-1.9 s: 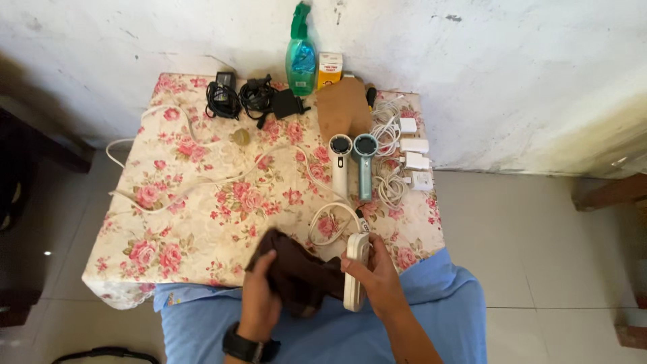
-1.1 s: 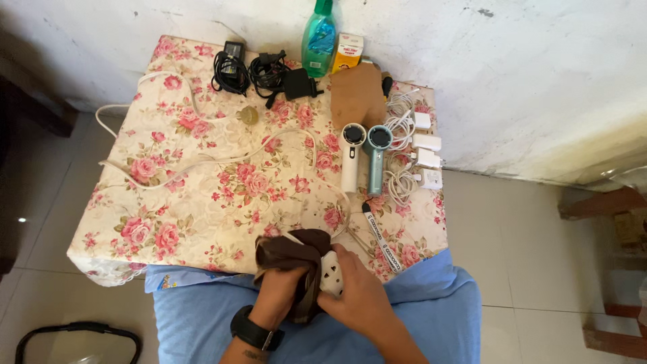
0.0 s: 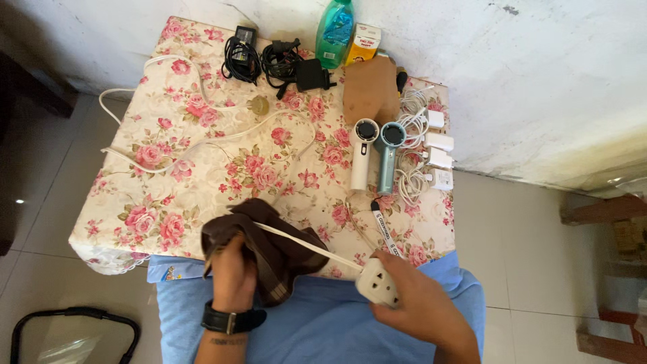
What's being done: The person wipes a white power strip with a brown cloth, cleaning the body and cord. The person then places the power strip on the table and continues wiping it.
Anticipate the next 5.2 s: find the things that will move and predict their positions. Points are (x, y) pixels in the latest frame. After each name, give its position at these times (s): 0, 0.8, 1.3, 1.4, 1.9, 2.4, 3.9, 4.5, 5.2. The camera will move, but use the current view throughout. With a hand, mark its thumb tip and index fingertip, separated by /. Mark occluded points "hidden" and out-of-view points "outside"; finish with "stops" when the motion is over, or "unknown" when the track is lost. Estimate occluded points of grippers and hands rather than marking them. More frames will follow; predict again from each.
white power strip with cord: (378, 283) (349, 266) (335, 269) (336, 271) (372, 270) (348, 276) (395, 285) (400, 278) (338, 262)
brown cloth: (261, 248) (304, 249) (284, 244) (280, 247) (266, 243) (306, 251) (248, 238) (253, 231) (292, 244)
left hand: (241, 233)/(240, 224) (311, 261)/(311, 241) (285, 248)/(289, 238) (276, 245)/(280, 236) (246, 230)/(252, 221) (316, 266)/(320, 255) (213, 224)/(219, 214) (230, 225)/(236, 217) (304, 253)/(308, 246)
right hand: (376, 307)/(377, 253) (342, 284)/(358, 238) (332, 287)/(345, 240) (332, 289)/(343, 240) (363, 291)/(373, 245) (334, 301)/(347, 251) (396, 314)/(389, 267) (396, 304)/(401, 254) (327, 282)/(343, 246)

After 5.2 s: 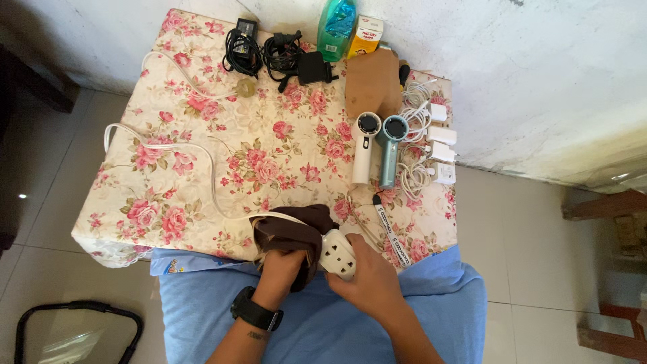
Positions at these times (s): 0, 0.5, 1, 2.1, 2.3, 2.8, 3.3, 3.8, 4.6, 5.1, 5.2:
white power strip with cord: (339, 255) (339, 261) (384, 272) (348, 257) (343, 256) (356, 256) (350, 259) (378, 262) (412, 248) (414, 230) (433, 240)
brown cloth: (293, 237) (278, 237) (257, 229) (301, 243) (294, 243) (291, 238) (288, 241) (264, 233) (246, 231) stops
left hand: (305, 246)/(309, 239) (272, 232)/(277, 241) (237, 218)/(242, 213) (313, 253)/(317, 249) (298, 244)/(304, 241) (288, 234)/(293, 229) (294, 244)/(301, 240) (252, 224)/(255, 217) (223, 218)/(222, 210) (240, 220)/(239, 211) (241, 221)/(240, 212)
right hand: (328, 275)/(344, 239) (336, 284)/(351, 246) (379, 298)/(384, 249) (341, 277)/(358, 235) (341, 277)/(354, 237) (353, 276)/(368, 237) (347, 282)/(360, 240) (377, 283)/(384, 241) (412, 270)/(413, 230) (406, 250)/(408, 211) (381, 239)/(384, 208)

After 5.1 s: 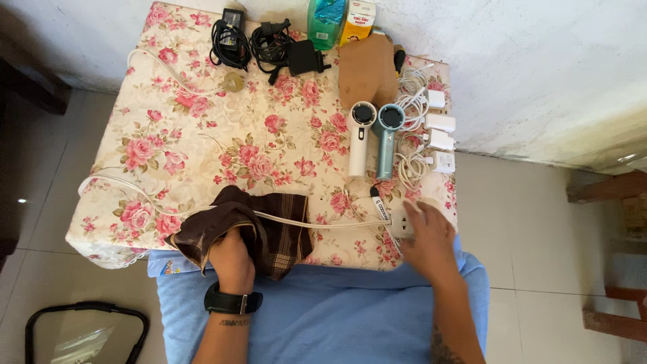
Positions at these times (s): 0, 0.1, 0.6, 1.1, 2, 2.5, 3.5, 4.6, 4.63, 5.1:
white power strip with cord: (412, 222) (434, 231) (434, 231) (434, 231) (434, 231) (434, 231) (434, 231) (434, 231) (434, 231) (422, 228)
brown cloth: (243, 229) (243, 228) (239, 225) (233, 222) outside (207, 108) (277, 219) (257, 214) (259, 213) (248, 210)
left hand: (235, 218)/(233, 209) (236, 219)/(235, 210) (242, 224)/(243, 217) (205, 223)/(208, 218) outside (223, 135)/(220, 132) (309, 229)/(310, 222) (268, 214)/(269, 204) (273, 214)/(275, 204) (258, 203)/(259, 194)
right hand: (405, 242)/(407, 202) (380, 232)/(382, 200) (273, 225)/(264, 210) (292, 225)/(290, 219) (290, 236)/(288, 230) (295, 235)/(294, 230) (328, 211)/(324, 207) (305, 229)/(306, 226) stops

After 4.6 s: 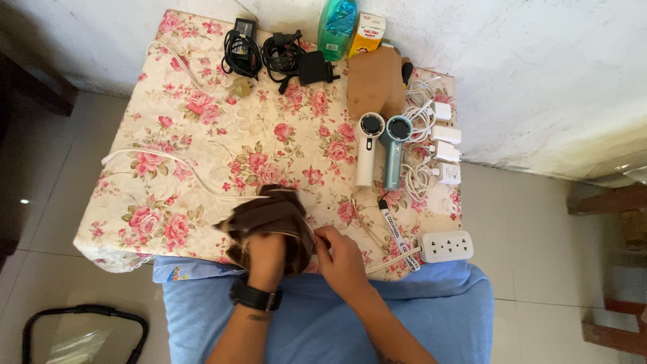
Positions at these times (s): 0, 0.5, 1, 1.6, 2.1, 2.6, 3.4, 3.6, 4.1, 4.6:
white power strip with cord: (446, 246) (432, 246) (429, 247) (401, 251) (371, 241) (345, 240) (350, 242) (355, 239) (338, 240) (352, 244)
brown cloth: (268, 224) (258, 222) (280, 229) (284, 228) (266, 223) (289, 227) (242, 220) (252, 220) (274, 226) (247, 220)
left hand: (282, 225)/(283, 215) (269, 215)/(269, 205) (298, 226)/(300, 216) (304, 228)/(307, 220) (273, 215)/(280, 210) (307, 233)/(310, 215) (239, 208)/(242, 199) (252, 210)/(258, 203) (281, 220)/(285, 209) (244, 207)/(245, 200)
right hand: (317, 241)/(317, 237) (317, 243)/(318, 240) (326, 238)/(326, 233) (333, 231)/(337, 231) (367, 263)/(379, 227) (340, 260)/(359, 224) (352, 266)/(367, 229) (355, 263)/(367, 225) (338, 263)/(353, 224) (354, 267)/(365, 228)

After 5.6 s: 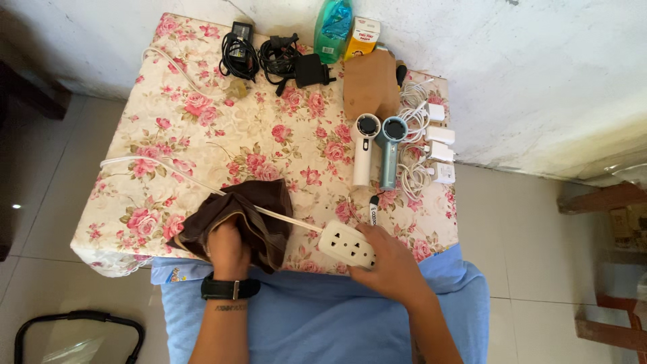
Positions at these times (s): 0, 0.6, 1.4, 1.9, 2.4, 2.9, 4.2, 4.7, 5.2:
white power strip with cord: (348, 245) (341, 240) (341, 240) (346, 241) (338, 240) (341, 240) (353, 246) (367, 240) (338, 235)
brown cloth: (240, 220) (280, 224) (287, 225) (252, 221) (273, 222) (257, 221) (227, 215) (219, 212) (284, 215)
left hand: (230, 208)/(236, 202) (294, 226)/(297, 219) (304, 222)/(307, 212) (244, 207)/(252, 200) (282, 216)/(286, 208) (256, 208)/(259, 201) (214, 204)/(219, 197) (210, 207)/(214, 198) (299, 225)/(301, 216)
right hand: (353, 267)/(359, 225) (343, 264)/(354, 222) (343, 264)/(354, 223) (350, 265)/(360, 224) (343, 262)/(355, 222) (346, 261)/(356, 221) (359, 268)/(364, 226) (370, 264)/(379, 224) (338, 255)/(350, 218)

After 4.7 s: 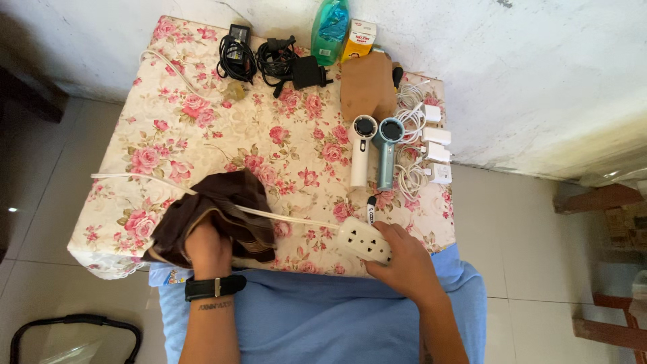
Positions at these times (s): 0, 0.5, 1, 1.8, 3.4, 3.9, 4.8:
white power strip with cord: (365, 241) (335, 236) (330, 242) (337, 249) (409, 223) (412, 216) (347, 218)
brown cloth: (217, 214) (282, 217) (240, 216) (126, 241) (246, 77) (280, 174) (298, 195)
left hand: (208, 210)/(212, 201) (297, 227)/(299, 217) (224, 206)/(230, 201) (96, 243)/(93, 227) (251, 109)/(251, 106) (298, 188)/(312, 180) (343, 224)/(347, 207)
right hand: (368, 264)/(376, 225) (336, 257)/(348, 219) (333, 261)/(345, 223) (341, 268)/(348, 227) (410, 246)/(425, 214) (406, 238)/(420, 212) (374, 230)/(366, 216)

